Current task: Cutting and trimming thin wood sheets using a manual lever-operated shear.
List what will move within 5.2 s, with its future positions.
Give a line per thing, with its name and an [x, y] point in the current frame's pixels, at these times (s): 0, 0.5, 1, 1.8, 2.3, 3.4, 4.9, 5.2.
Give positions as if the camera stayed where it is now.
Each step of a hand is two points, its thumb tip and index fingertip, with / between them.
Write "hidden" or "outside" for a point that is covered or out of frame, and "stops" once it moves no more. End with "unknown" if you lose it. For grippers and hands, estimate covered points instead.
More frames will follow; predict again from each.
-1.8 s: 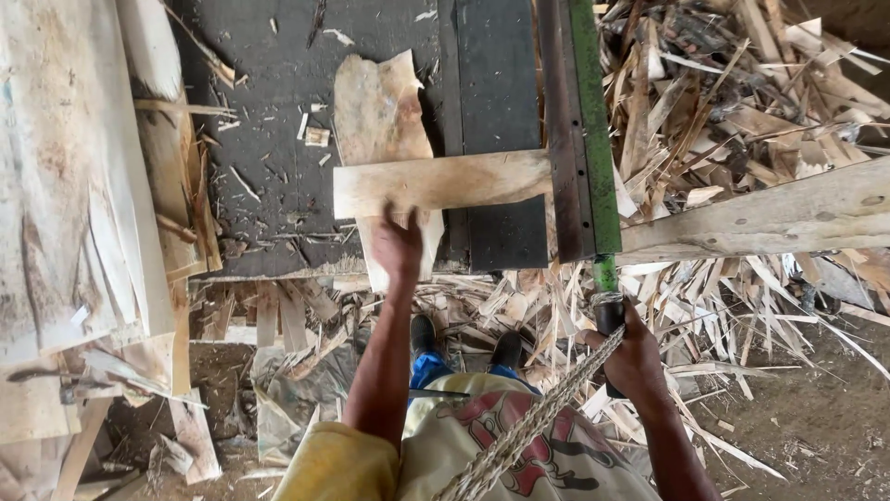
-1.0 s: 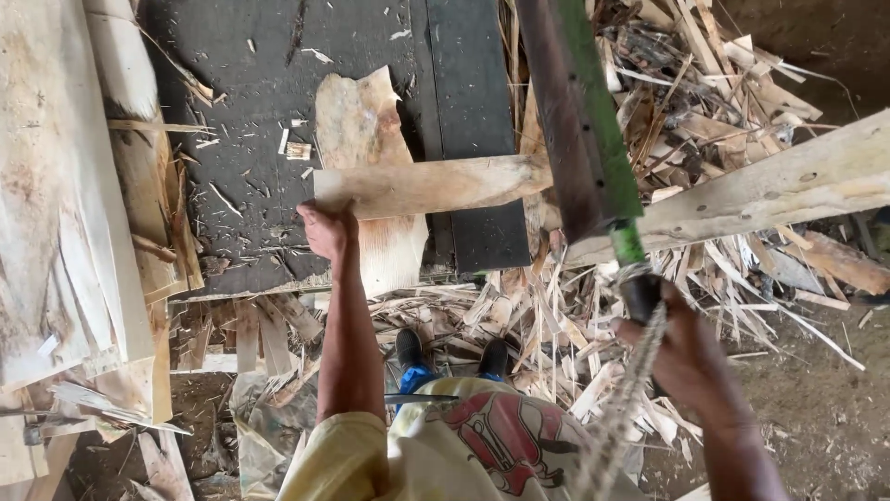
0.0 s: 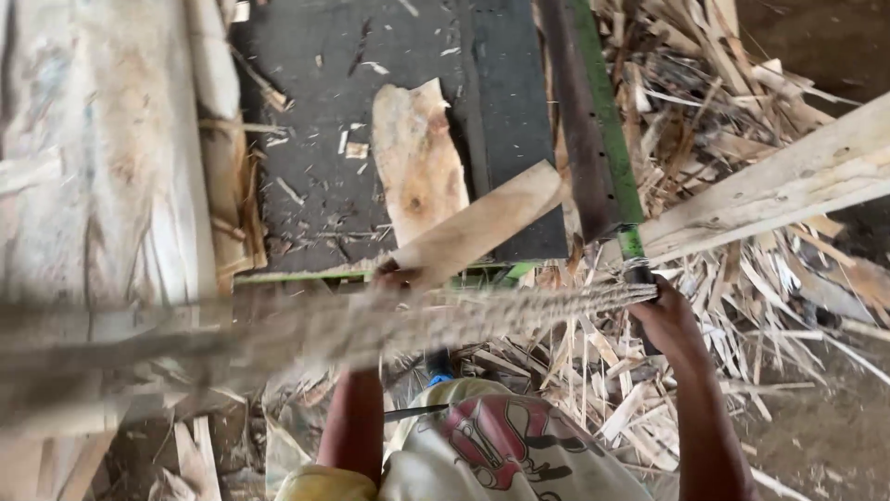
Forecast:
pale rectangular veneer strip: [476, 227] [423, 250] outside hidden hidden hidden hidden hidden
short veneer piece with brown knot: [420, 167] [420, 167] [420, 167] [424, 193] [448, 177] [543, 171] [519, 148] [508, 162]
green shear lever with blade: [591, 118] [554, 83] [554, 83] [554, 83] [554, 83] [624, 110] [594, 102] [604, 104]
left hand: [410, 270]/[407, 266] [409, 335]/[405, 319] [35, 304]/[64, 302] [414, 286]/[412, 295] [437, 260]/[434, 245] [517, 257]/[504, 213] [502, 228]/[482, 196] [516, 241]/[482, 206]
right hand: [628, 299]/[633, 283] [529, 352]/[525, 347] [426, 342]/[427, 338] [452, 337]/[453, 339] [496, 330]/[491, 327] [656, 321]/[657, 286] [634, 304]/[630, 289] [646, 306]/[648, 297]

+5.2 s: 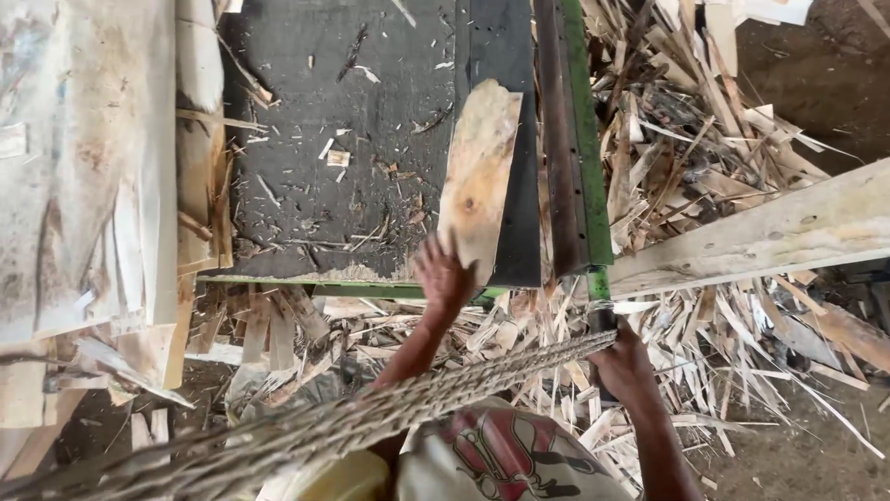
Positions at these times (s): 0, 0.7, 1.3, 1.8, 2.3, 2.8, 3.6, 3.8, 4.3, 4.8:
short veneer piece with brown knot: [480, 181] [490, 162] [513, 162] [515, 160] [515, 170] [473, 179] [477, 214] [474, 217] [435, 195] [432, 195]
left hand: [475, 260]/[445, 222] [473, 236]/[474, 230] [499, 233]/[475, 202] [497, 227]/[475, 195] [498, 230]/[475, 196] [429, 246]/[420, 239] [445, 299]/[436, 286] [439, 297]/[431, 286] [364, 252]/[331, 222] [338, 187]/[324, 167]
right hand: [588, 341]/[592, 332] [590, 346]/[603, 331] [585, 340]/[594, 325] [594, 325]/[604, 312] [549, 338]/[560, 326] [583, 348]/[592, 333] [486, 315]/[507, 279] [499, 324]/[490, 310] [606, 347]/[591, 344] [588, 339]/[601, 298]

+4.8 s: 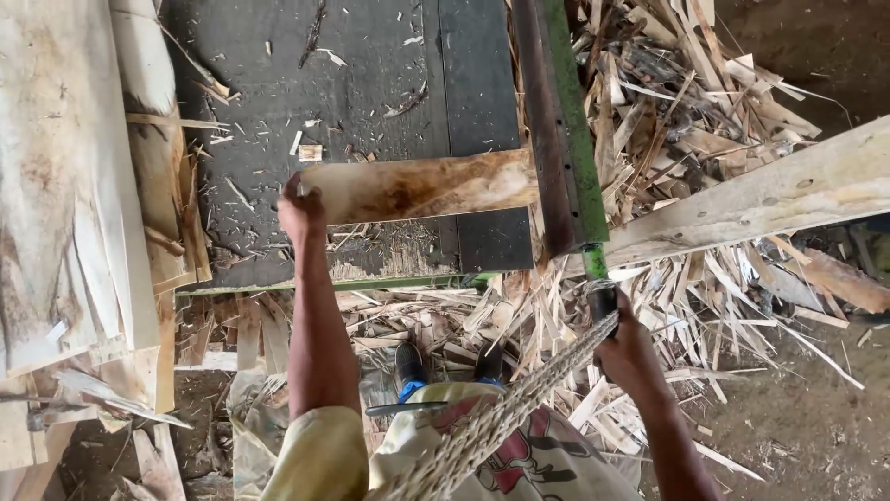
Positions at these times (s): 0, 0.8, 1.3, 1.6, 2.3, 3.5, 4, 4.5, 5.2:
short veneer piece with brown knot: [417, 188] [422, 182] [399, 187] [422, 207] [350, 254] hidden hidden hidden hidden
green shear lever with blade: [558, 122] [545, 133] [564, 126] [568, 119] outside stops
bunch of large stained veneer sheets: [58, 153] [58, 153] [58, 153] [58, 153] [58, 153] [58, 153] [48, 130] [44, 128] [115, 125]
left hand: [316, 191]/[299, 171] [328, 180]/[314, 164] [325, 245]/[309, 242] [362, 286]/[369, 283] [372, 380]/[378, 363] [110, 318]/[87, 333] [101, 334]/[110, 333] [122, 327]/[135, 326] [163, 336]/[180, 335]
right hand: [595, 329]/[604, 285] [577, 321]/[586, 301] [598, 333]/[607, 324] [605, 338]/[616, 317] [461, 400]/[459, 394] [271, 334]/[281, 321] [206, 302]/[240, 269] [193, 269]/[237, 259] [269, 284]/[314, 272]

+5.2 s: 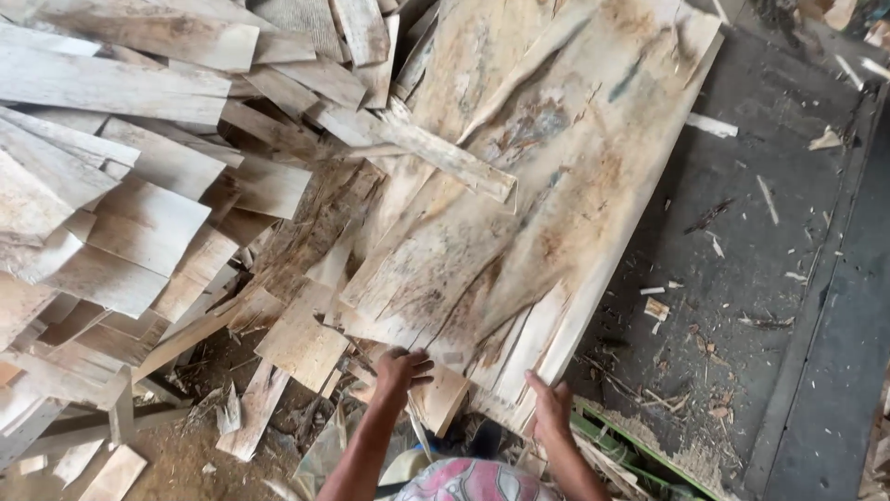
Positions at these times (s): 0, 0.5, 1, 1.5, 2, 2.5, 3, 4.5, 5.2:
bunch of large stained veneer sheets: [535, 188] [533, 190] [518, 194] [519, 189] [540, 187] [601, 201] [621, 245] [605, 242] [615, 237]
left hand: [417, 349]/[421, 354] [382, 324]/[375, 322] [376, 324]/[353, 322] [359, 302]/[334, 302] [382, 295]/[377, 287] [518, 355]/[530, 333] outside/[684, 489] [445, 278]/[439, 287] [514, 282]/[512, 268]
right hand: [529, 372]/[559, 382] [532, 383]/[569, 358] [502, 393]/[526, 356] [490, 400]/[514, 358] [495, 391]/[533, 354] [495, 377]/[519, 351] [481, 395]/[523, 370] [491, 444]/[529, 388] [530, 442]/[562, 397]

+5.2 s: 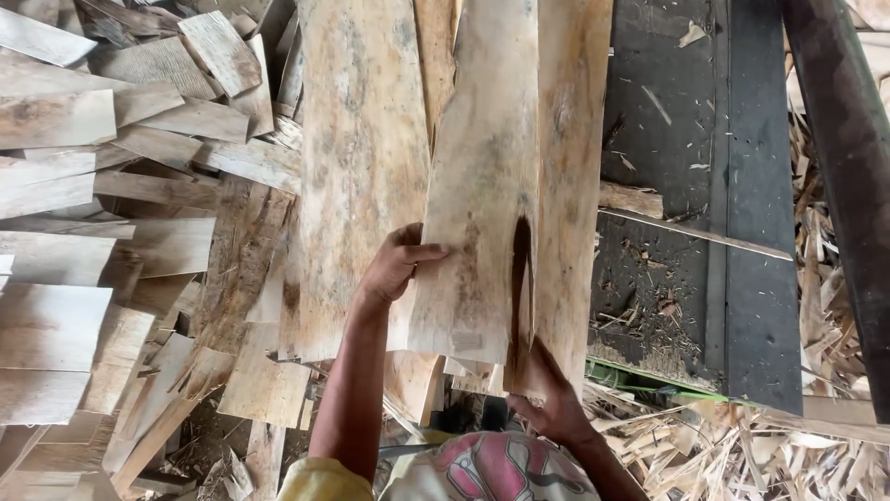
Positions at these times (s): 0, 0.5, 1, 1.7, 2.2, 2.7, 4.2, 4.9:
bunch of large stained veneer sheets: [517, 174] [535, 188] [510, 183] [512, 185] [524, 192] [600, 191] [553, 201] [464, 187]
left hand: [444, 248]/[442, 238] [517, 232]/[507, 214] [392, 293]/[370, 281] [404, 290]/[401, 263] [549, 287]/[546, 267] [500, 277]/[473, 234] [449, 257]/[455, 279] [319, 291]/[311, 267]
right hand: [515, 391]/[531, 339] [588, 284]/[576, 259] [556, 332]/[597, 311] [504, 291]/[527, 264] [543, 202]/[550, 207] [711, 225]/[710, 215] [607, 249]/[604, 232] [540, 310]/[580, 283]

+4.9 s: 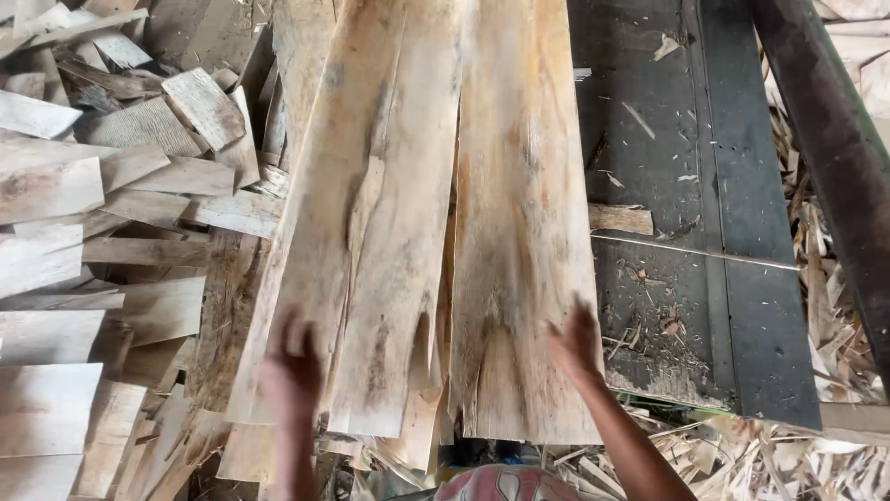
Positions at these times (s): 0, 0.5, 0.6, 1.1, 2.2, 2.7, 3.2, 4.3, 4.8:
bunch of large stained veneer sheets: [445, 209] [447, 210] [442, 210] [393, 213] [424, 227] [366, 221] [368, 220] [364, 224] [415, 229]
left hand: [313, 329]/[303, 306] [464, 350]/[433, 319] [465, 347]/[429, 316] [451, 348]/[433, 331] [463, 356]/[469, 350] [431, 372]/[441, 361] [398, 357]/[392, 339] [340, 353]/[342, 361] [591, 347]/[552, 347]
right hand: [538, 320]/[574, 288] [576, 325]/[601, 309] [566, 311]/[587, 291] [327, 315]/[341, 304] [539, 275]/[545, 269] [333, 326]/[338, 297] [433, 307]/[452, 285] [397, 300]/[406, 278] [561, 269]/[553, 249]

